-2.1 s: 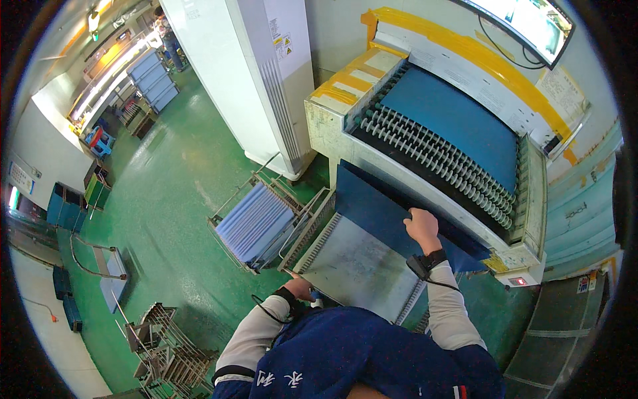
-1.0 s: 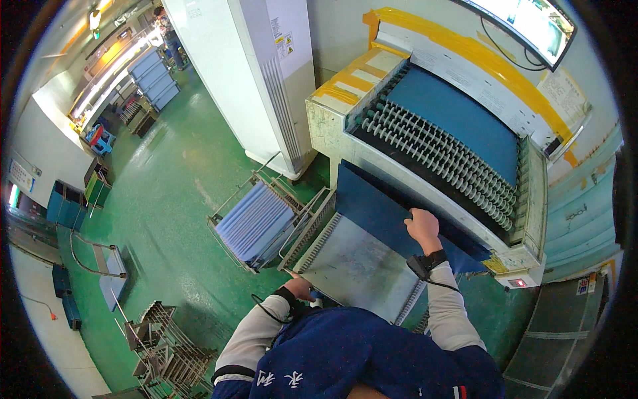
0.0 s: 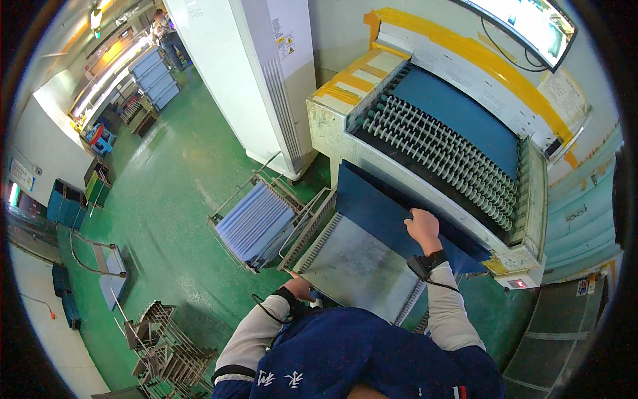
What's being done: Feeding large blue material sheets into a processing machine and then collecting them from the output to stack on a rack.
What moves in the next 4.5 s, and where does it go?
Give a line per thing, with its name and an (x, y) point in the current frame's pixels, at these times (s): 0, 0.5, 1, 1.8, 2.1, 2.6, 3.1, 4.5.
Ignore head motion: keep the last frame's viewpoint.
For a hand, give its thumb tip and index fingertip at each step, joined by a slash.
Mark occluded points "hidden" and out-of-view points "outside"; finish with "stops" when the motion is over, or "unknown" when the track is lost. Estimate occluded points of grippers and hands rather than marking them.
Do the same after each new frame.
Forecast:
large blue sheet: (392, 216) (391, 216) (392, 217) (392, 217) (392, 216) (392, 218) (395, 223) (455, 159)
right hand: (406, 222)/(413, 213) (407, 222)/(413, 213) (407, 222)/(413, 212) (408, 221)/(414, 212) (407, 221)/(413, 212) (409, 220)/(415, 211) (417, 222)/(424, 212) (464, 200)/(462, 199)

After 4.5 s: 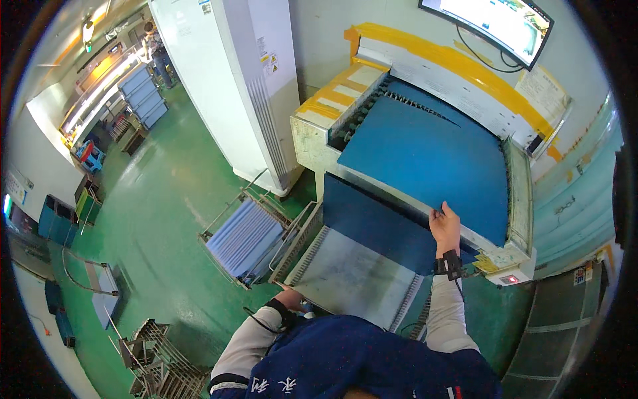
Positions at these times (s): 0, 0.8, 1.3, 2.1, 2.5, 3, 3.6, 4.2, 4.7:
large blue sheet: (431, 163) (428, 156) (422, 142) stops
right hand: (447, 204)/(444, 203) (432, 202)/(424, 206) (433, 202)/(421, 205) (399, 226)/(403, 223) stops

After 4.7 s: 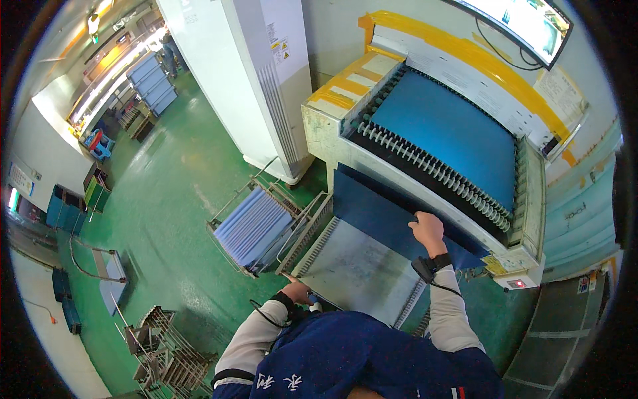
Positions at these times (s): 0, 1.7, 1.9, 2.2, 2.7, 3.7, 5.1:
right hand: (411, 224)/(418, 220) (411, 224)/(418, 217) (411, 224)/(418, 217) (411, 224)/(417, 217) (412, 224)/(418, 217) (411, 224)/(417, 218) (428, 217)/(436, 208)

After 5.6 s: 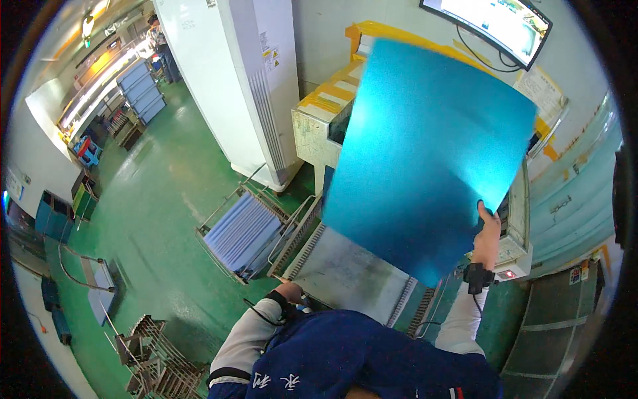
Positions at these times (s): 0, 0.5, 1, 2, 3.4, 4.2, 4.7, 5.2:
large blue sheet: (424, 160) (429, 168) (423, 165) (430, 153) (432, 129) stops
right hand: (475, 216)/(478, 208) (438, 220)/(438, 218) (424, 218)/(423, 217) (427, 205)/(425, 204) (418, 197)/(411, 198) (397, 224)/(401, 219) (397, 222)/(401, 213) (397, 222)/(401, 213)

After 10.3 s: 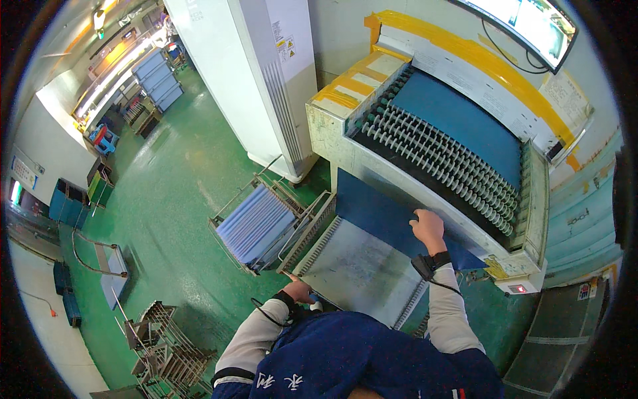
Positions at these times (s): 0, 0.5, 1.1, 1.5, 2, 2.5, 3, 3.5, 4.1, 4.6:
large blue sheet: (392, 216) (392, 216) (393, 215) (392, 217) (408, 212) (456, 155) (446, 168) (440, 171) (442, 169) (445, 164)
right hand: (412, 223)/(417, 214) (412, 224)/(417, 214) (413, 222)/(417, 212) (411, 225)/(416, 215) (437, 222)/(444, 210) (498, 229)/(501, 224) (460, 228)/(460, 228) (443, 224)/(442, 226) (442, 217)/(441, 217) (444, 212)/(441, 211)

